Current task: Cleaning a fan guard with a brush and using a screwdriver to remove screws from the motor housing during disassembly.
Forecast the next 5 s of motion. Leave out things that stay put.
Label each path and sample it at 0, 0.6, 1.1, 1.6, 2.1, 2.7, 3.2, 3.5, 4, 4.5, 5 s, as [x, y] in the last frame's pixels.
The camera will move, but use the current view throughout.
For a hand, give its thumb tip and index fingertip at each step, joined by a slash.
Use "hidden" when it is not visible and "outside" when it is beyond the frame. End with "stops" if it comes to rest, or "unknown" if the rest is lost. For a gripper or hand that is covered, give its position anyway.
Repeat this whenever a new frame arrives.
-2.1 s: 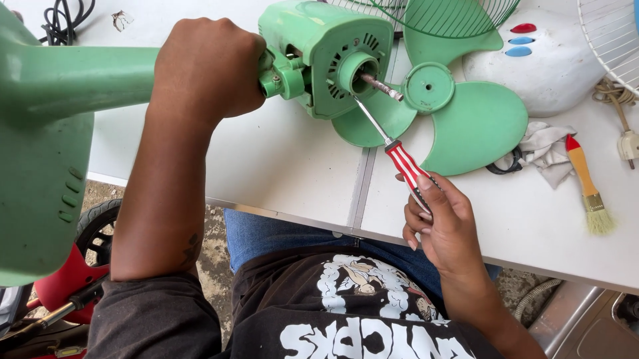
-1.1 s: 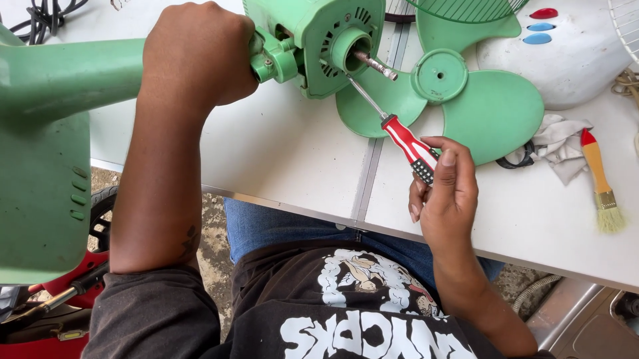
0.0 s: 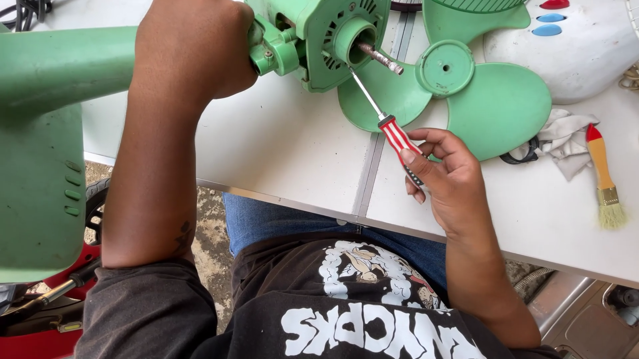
green fan body with motor housing: [112, 60] [112, 61] [130, 80] [128, 86] [127, 88] [130, 88] [123, 85] [117, 79] [132, 82] stops
stars-and-stripes screwdriver: [393, 133] [402, 131] [438, 175] [557, 223] [562, 208] [567, 207] [632, 211] [441, 176] [400, 121] stops
small metal screw: [350, 68] [349, 70] [383, 121] [513, 160] [526, 147] hidden hidden hidden hidden hidden hidden
left hand: [219, 61]/[218, 55] [223, 60]/[220, 51] [223, 83]/[224, 72] [230, 73]/[219, 75] [214, 83]/[213, 77] [224, 77]/[215, 77] [231, 72]/[215, 74] [214, 83]/[214, 72] [218, 75]/[229, 75] [220, 78]/[228, 73] [227, 78]/[228, 70]
right hand: [408, 153]/[409, 136] [425, 150]/[418, 137] [463, 192]/[454, 177] [577, 245]/[576, 232] [579, 225]/[581, 221] [591, 224]/[597, 217] [637, 243]/[619, 239] [465, 201]/[462, 183] [423, 143]/[422, 135] stops

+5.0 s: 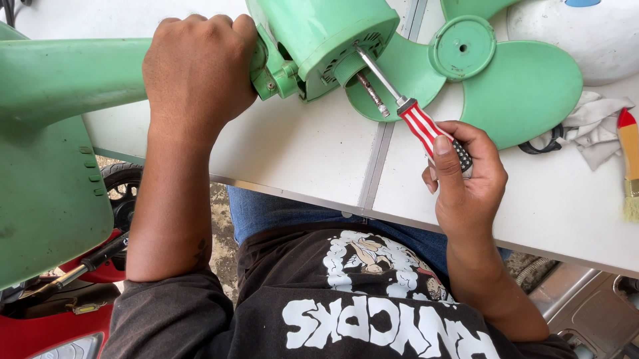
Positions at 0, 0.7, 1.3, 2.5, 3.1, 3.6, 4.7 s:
right hand: [443, 140]/[439, 131] [452, 133]/[441, 132] [450, 132]/[439, 132] [398, 152]/[432, 136] [420, 151]/[446, 124] [435, 147]/[486, 101] [418, 154]/[456, 126]

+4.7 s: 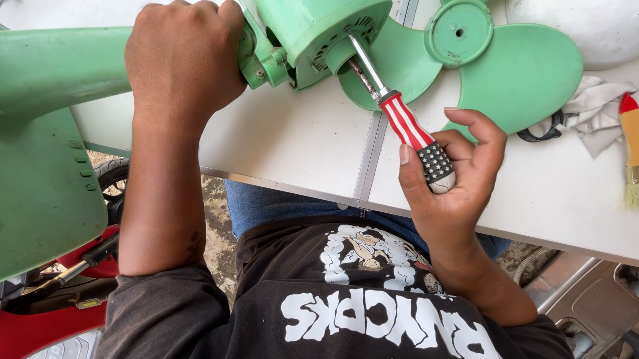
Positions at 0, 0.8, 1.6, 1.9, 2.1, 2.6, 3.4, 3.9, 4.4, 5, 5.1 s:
right hand: [411, 148]/[449, 119] [425, 148]/[444, 110] [442, 111]/[391, 115] [403, 130]/[414, 112] [422, 115]/[381, 135] [426, 122]/[394, 124] [398, 127]/[415, 108] [404, 128]/[423, 109] [413, 124]/[413, 110] [422, 132]/[401, 133] [415, 130]/[391, 141]

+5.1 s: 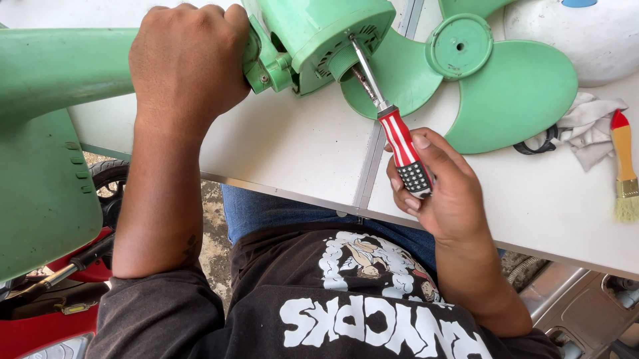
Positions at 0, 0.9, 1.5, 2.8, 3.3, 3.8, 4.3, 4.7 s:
stars-and-stripes screwdriver: [393, 125] [404, 120] [403, 119] [404, 109] [393, 119] [393, 118] [406, 111] [399, 113]
right hand: [420, 139]/[395, 149] [397, 142]/[413, 125] [440, 126]/[381, 149] [441, 122]/[402, 155] [438, 130]/[404, 122] [411, 128]/[389, 145] [445, 132]/[437, 130] [424, 133]/[394, 141]

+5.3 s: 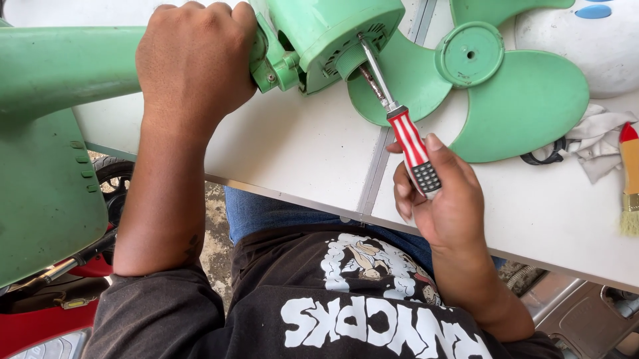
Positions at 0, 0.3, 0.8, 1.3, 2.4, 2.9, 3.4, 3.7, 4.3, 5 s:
stars-and-stripes screwdriver: [403, 126] [410, 123] [417, 119] [413, 120] [424, 113] [419, 117] [422, 119] [427, 114] [417, 119] [415, 114]
right hand: [426, 144]/[395, 151] [438, 143]/[410, 149] [431, 144]/[438, 132] [415, 145]/[442, 129] [438, 145]/[458, 119] [423, 140]/[448, 121] [418, 152]/[480, 138] [497, 141]/[476, 106] [458, 144]/[452, 118] [413, 139]/[444, 119]

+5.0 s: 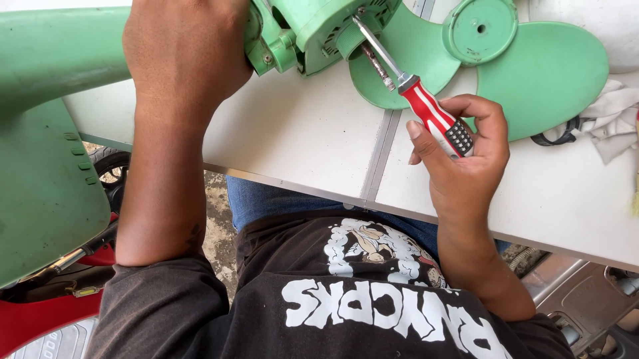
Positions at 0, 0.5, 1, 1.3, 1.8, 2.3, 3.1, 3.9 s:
stars-and-stripes screwdriver: [417, 96] [409, 106] [453, 76] [419, 129] [390, 29] [385, 28] [632, 133] [466, 187]
small metal screw: [361, 11] [360, 11] [360, 11] [360, 11] hidden hidden [580, 132] hidden
left hand: [214, 36]/[218, 22] [213, 37]/[217, 22] [203, 39]/[217, 28] [205, 31]/[220, 28] [209, 34]/[222, 34] [205, 37]/[213, 28] [209, 27]/[212, 28] [204, 34]/[211, 23]
right hand: [415, 123]/[448, 101] [412, 130]/[429, 107] [457, 115]/[480, 66] [382, 149]/[399, 127] [361, 21]/[376, 5] [375, 21]/[377, 10] [596, 132]/[603, 126] [447, 197]/[459, 176]

